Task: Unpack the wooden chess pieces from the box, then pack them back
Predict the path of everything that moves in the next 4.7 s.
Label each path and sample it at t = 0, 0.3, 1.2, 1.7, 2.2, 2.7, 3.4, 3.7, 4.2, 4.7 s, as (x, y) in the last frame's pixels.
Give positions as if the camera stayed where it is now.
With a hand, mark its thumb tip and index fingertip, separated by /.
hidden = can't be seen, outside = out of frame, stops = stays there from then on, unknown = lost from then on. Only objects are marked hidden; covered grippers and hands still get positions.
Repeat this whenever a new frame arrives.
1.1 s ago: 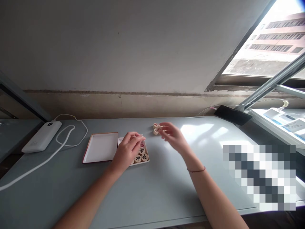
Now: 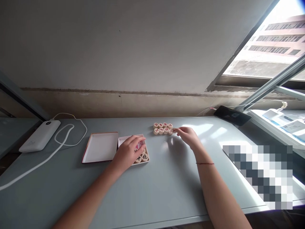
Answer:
wooden chess piece, black character: hidden hidden (124, 154) (132, 140) (158, 138) hidden hidden hidden hidden hidden
wooden chess piece, black character: hidden hidden hidden (130, 141) (136, 137) (150, 141) (158, 138) (158, 135) stops
wooden chess piece, black character: hidden hidden (131, 154) (131, 154) (131, 154) (131, 154) (131, 154) (131, 154) (130, 155) (137, 142)
left hand: (143, 145)/(146, 141) (135, 140)/(138, 140) (124, 153)/(126, 153) (133, 143)/(135, 140) (139, 138)/(139, 135) (149, 147)/(149, 141) (135, 140)/(137, 141) (132, 142)/(133, 147) (131, 152)/(126, 161) (139, 144)/(137, 146)
right hand: (174, 129)/(175, 134) (174, 128)/(176, 135) (146, 145)/(149, 152) (142, 144)/(142, 145) (161, 138)/(167, 142) (152, 137)/(155, 146) (157, 142)/(164, 145) (159, 140)/(164, 144) (144, 145)/(146, 152) (143, 146)/(144, 151)

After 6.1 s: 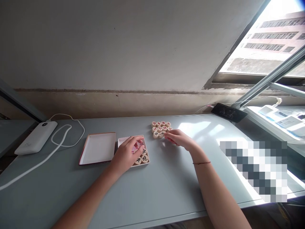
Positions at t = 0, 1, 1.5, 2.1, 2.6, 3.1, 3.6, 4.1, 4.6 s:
wooden chess piece, black character: hidden hidden hidden (136, 152) (142, 143) (167, 135) hidden hidden hidden
wooden chess piece, black character: hidden hidden hidden hidden (139, 144) (135, 134) (158, 137) (167, 132) hidden
left hand: (142, 146)/(145, 141) (141, 146)/(145, 144) (140, 145)/(143, 144) (137, 150)/(134, 158) (142, 142)/(141, 142) (136, 139)/(136, 132) (147, 148)/(147, 140) (142, 146)/(145, 140) (138, 147)/(140, 152)
right hand: (164, 135)/(170, 140) (155, 138)/(163, 144) (161, 138)/(170, 141) (146, 144)/(146, 151) (149, 144)/(150, 149) (168, 136)/(173, 143) (158, 140)/(162, 145) (168, 136)/(171, 140) (161, 140)/(163, 143)

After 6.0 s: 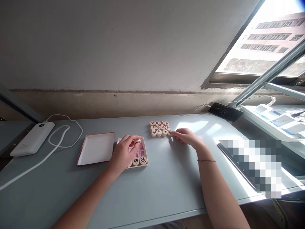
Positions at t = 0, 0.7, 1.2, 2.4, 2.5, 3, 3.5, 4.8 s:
white box base: (132, 153) (132, 153) (132, 153) (140, 154) stops
wooden chess piece, black character: (138, 142) (145, 145) (171, 133) stops
wooden chess piece, black character: hidden hidden hidden (132, 166) (132, 166) (138, 143) (155, 141) hidden
wooden chess piece, black character: hidden hidden hidden hidden hidden (137, 146) (141, 143) (156, 140)
wooden chess piece, black character: (136, 162) hidden hidden (145, 162) stops
wooden chess piece, black character: (143, 160) (143, 160) (143, 160) (152, 159) (152, 159) (151, 157) stops
left hand: (137, 142)/(140, 141) (145, 149)/(146, 142) (143, 148)/(146, 146) (133, 168)/(129, 169) (133, 166)/(129, 168) (140, 144)/(137, 145) (142, 146)/(141, 141) (133, 146)/(137, 144)
right hand: (171, 133)/(177, 139) (151, 143)/(153, 146) (173, 133)/(178, 138) (152, 147)/(154, 151) (151, 147)/(152, 151) (149, 144)/(148, 146) (152, 141)/(155, 147) (157, 145)/(163, 148)

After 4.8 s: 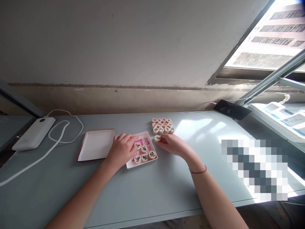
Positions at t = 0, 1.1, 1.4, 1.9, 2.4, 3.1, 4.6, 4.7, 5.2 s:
wooden chess piece, black character: (139, 146) (163, 138) (163, 139) hidden hidden hidden hidden hidden hidden
wooden chess piece, black character: (138, 159) (138, 159) (138, 158) (138, 157) (142, 149) (163, 137) stops
wooden chess piece, black character: (144, 149) (144, 149) (144, 149) (144, 149) (144, 149) (144, 149) (145, 151) (144, 151) (168, 137)
left hand: (134, 143)/(138, 141) (141, 151)/(138, 150) (138, 158)/(135, 158) (140, 158)/(138, 159) (142, 152)/(140, 150) (148, 157)/(148, 146) (145, 156)/(141, 154) (145, 155)/(141, 155) (146, 157)/(142, 156)
right hand: (158, 143)/(165, 145) (162, 140)/(169, 146) (164, 141)/(171, 145) (157, 140)/(168, 145) (148, 146)/(152, 152) (166, 137)/(175, 143) (148, 147)/(153, 155) (148, 149)/(150, 155) (167, 137)/(169, 139)

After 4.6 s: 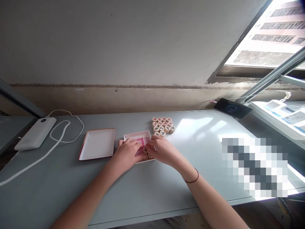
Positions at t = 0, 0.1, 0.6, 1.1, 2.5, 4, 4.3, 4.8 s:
wooden chess piece, black character: (145, 149) (145, 150) (168, 136) hidden hidden hidden hidden hidden
wooden chess piece, black character: hidden hidden (144, 154) (143, 151) (169, 134) stops
wooden chess piece, black character: (152, 153) (152, 153) (152, 153) (152, 153) (151, 154) (154, 145) (175, 135) (175, 135)
left hand: (145, 155)/(142, 153) (146, 154)/(141, 154) (147, 155)/(143, 155) (147, 151)/(145, 154) (154, 158)/(152, 152) (151, 146)/(152, 146) (153, 148)/(155, 148) (170, 137)/(171, 132)
right hand: (149, 146)/(153, 154) (149, 148)/(151, 154) (168, 136)/(169, 138) (156, 140)/(158, 142) (165, 142)/(169, 145) (157, 147)/(162, 151) (175, 137)/(183, 144) (176, 141)/(183, 143)

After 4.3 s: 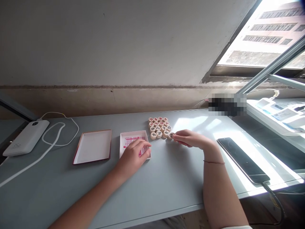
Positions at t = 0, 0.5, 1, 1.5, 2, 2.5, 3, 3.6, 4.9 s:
white box base: (135, 146) (135, 146) (135, 146) (134, 147) (134, 146) (133, 145) (133, 138) stops
red-edged box lid: (93, 147) (93, 147) (93, 147) (93, 147) (93, 147) (92, 147) (102, 142) stops
folded red-lined chessboard sheet: (134, 143) (134, 143) (134, 143) (133, 147) (162, 148) (163, 151) (165, 148) (169, 150) (169, 150)
left hand: (149, 149)/(152, 148) (167, 137)/(168, 132) (148, 130)/(147, 126) (130, 159)/(130, 159) (126, 159)/(128, 161) (118, 159)/(118, 153) (123, 152)/(121, 153) (131, 170)/(128, 175) (133, 167)/(131, 173)
right hand: (171, 137)/(180, 144) (172, 141)/(179, 142) (171, 137)/(179, 140) (138, 141)/(137, 140) (168, 138)/(166, 136) (163, 153)/(159, 147) (163, 151)/(159, 145) (140, 175)/(143, 178) (141, 166)/(149, 171)

